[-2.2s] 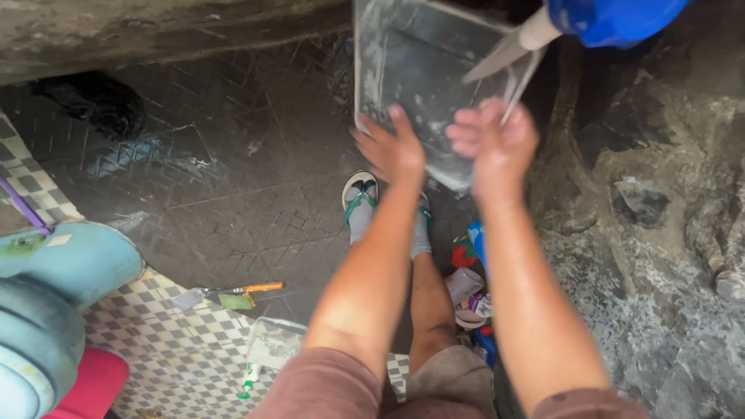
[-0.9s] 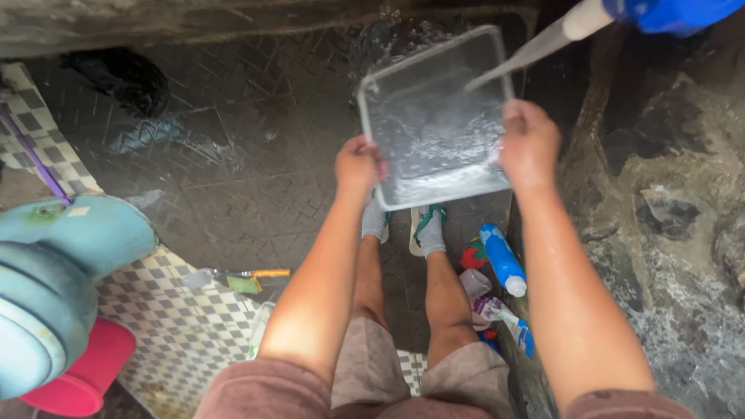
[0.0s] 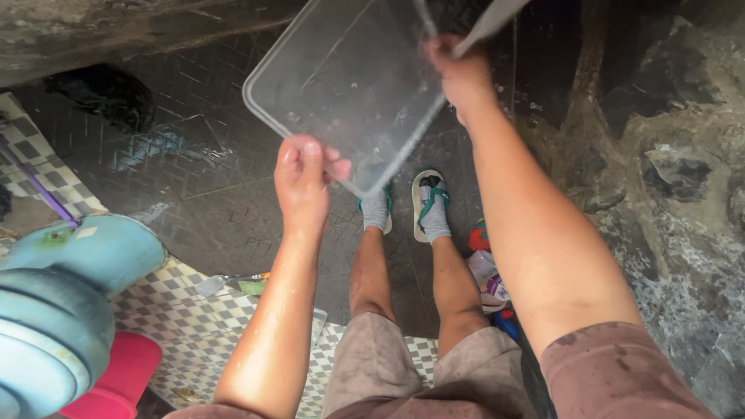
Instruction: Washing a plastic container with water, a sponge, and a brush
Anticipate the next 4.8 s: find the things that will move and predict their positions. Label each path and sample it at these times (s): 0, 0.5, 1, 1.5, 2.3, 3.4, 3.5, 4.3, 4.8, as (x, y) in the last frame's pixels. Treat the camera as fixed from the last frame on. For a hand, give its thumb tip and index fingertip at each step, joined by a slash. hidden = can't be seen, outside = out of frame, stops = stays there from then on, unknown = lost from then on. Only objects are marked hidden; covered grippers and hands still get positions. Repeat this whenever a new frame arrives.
clear plastic container lid: (347, 91) (474, 72) (481, 81) (432, 116) (447, 124) (461, 125) (446, 100) (487, 90) (441, 79)
left hand: (312, 141)/(319, 149) (451, 93)/(411, 50) (454, 74)/(416, 56) (445, 18)/(419, 35) (390, 80)/(403, 91) (402, 35)/(399, 65) (352, 36)/(364, 66) (465, 123)/(456, 47) (398, 103)/(391, 64)
right hand: (429, 41)/(430, 46) (520, 70)/(524, 76) (499, 115)/(490, 125) (499, 85)/(497, 114) (507, 46)/(523, 45) (544, 111)/(522, 118) (506, 107)/(506, 99) (479, 75)/(490, 38) (490, 53)/(520, 30)

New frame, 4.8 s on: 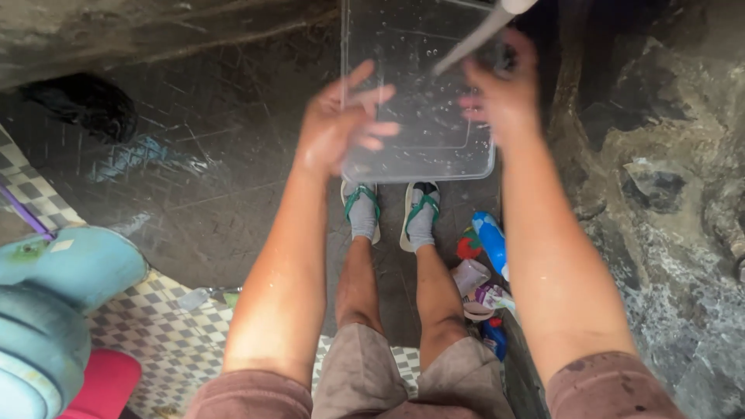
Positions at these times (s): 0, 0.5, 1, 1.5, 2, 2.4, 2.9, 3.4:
clear plastic container lid: (419, 87) (444, 77) (434, 108) (398, 127) (422, 142) (416, 89) (427, 119) (407, 90)
left hand: (377, 111)/(370, 71) (457, 100)/(432, 76) (399, 120)/(408, 122) (325, 119)/(313, 115) (368, 60)/(370, 94) (330, 86)/(344, 98) (410, 115)/(402, 114) (372, 107)/(362, 85)
right hand: (467, 63)/(495, 41) (466, 122)/(455, 97) (457, 58)/(515, 22) (462, 47)/(453, 47) (441, 45)/(452, 45) (496, 90)/(504, 73) (605, 10)/outside unknown

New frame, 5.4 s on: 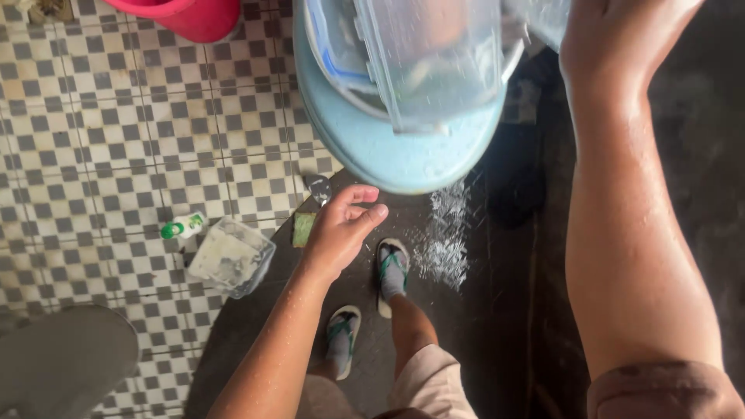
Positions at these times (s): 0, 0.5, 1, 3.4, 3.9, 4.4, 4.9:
metal spatula with orange handle: (318, 190) (318, 190) (338, 234) outside outside outside outside
left hand: (384, 207)/(373, 193) (333, 182)/(329, 180) (324, 267)/(320, 271) outside outside outside outside

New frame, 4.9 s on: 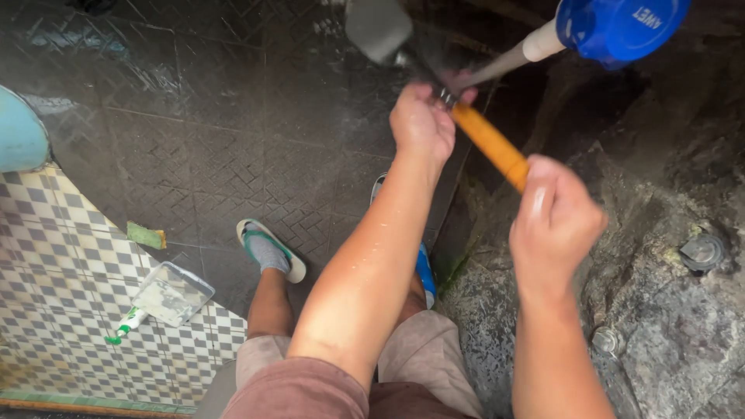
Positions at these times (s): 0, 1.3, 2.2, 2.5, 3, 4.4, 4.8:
metal spatula with orange handle: (448, 99) (424, 171) (435, 110) (420, 98) (442, 95) (375, 140) (448, 105)
left hand: (437, 86)/(430, 76) (428, 166)/(423, 190) (427, 116)/(427, 134) (434, 94)/(432, 113) (418, 124)/(408, 124) (380, 159)/(373, 154) (430, 85)/(442, 79)
right hand: (546, 171)/(523, 170) (486, 34)/(460, 48) (472, 79)/(478, 70) (443, 72)/(437, 77) (495, 51)/(483, 37) (442, 65)/(464, 53) (463, 96)/(458, 77)

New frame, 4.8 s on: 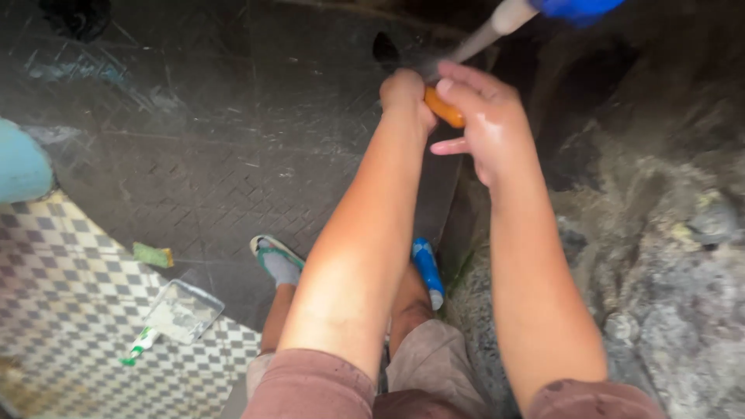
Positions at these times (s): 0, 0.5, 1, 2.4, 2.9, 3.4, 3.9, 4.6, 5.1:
metal spatula with orange handle: (431, 98) (461, 75) (396, 90) outside outside outside hidden hidden hidden
clear plastic container: (185, 312) (185, 312) (185, 312) (185, 312) (185, 312) (185, 312) (185, 312) (198, 270) (116, 269)
left hand: (413, 80)/(425, 74) (439, 52)/(457, 66) (399, 66)/(407, 87) outside outside outside (94, 325)/(115, 309) (209, 287)/(226, 285) (135, 301)/(141, 301)
right hand: (438, 86)/(435, 68) (550, 53)/outside unknown

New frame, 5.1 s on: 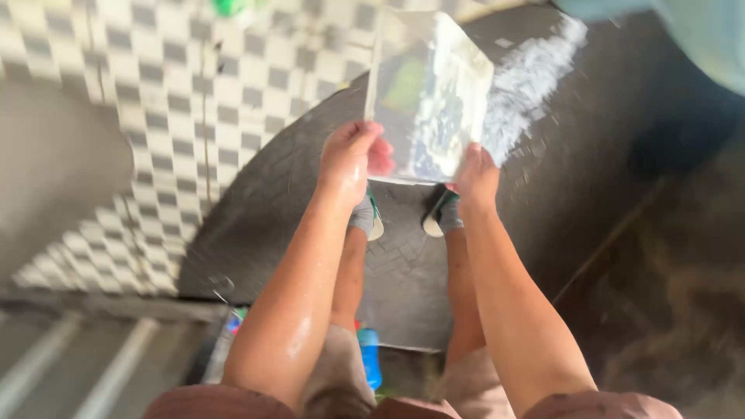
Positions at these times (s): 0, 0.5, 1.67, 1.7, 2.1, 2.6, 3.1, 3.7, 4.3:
clear plastic container: (428, 99) (587, 266) outside outside outside (535, 409) (542, 401) outside (528, 393)
left hand: (379, 124)/(375, 130) (535, 264)/(529, 263) outside outside outside (518, 391)/(515, 385) (561, 367)/(542, 362) outside/(554, 396) (575, 405)/(566, 381)
right hand: (477, 145)/(472, 150) (576, 288)/(545, 261) outside outside (547, 415)/(522, 408) outside outside/(530, 416) (485, 418)/(493, 411) (491, 402)/(485, 375)

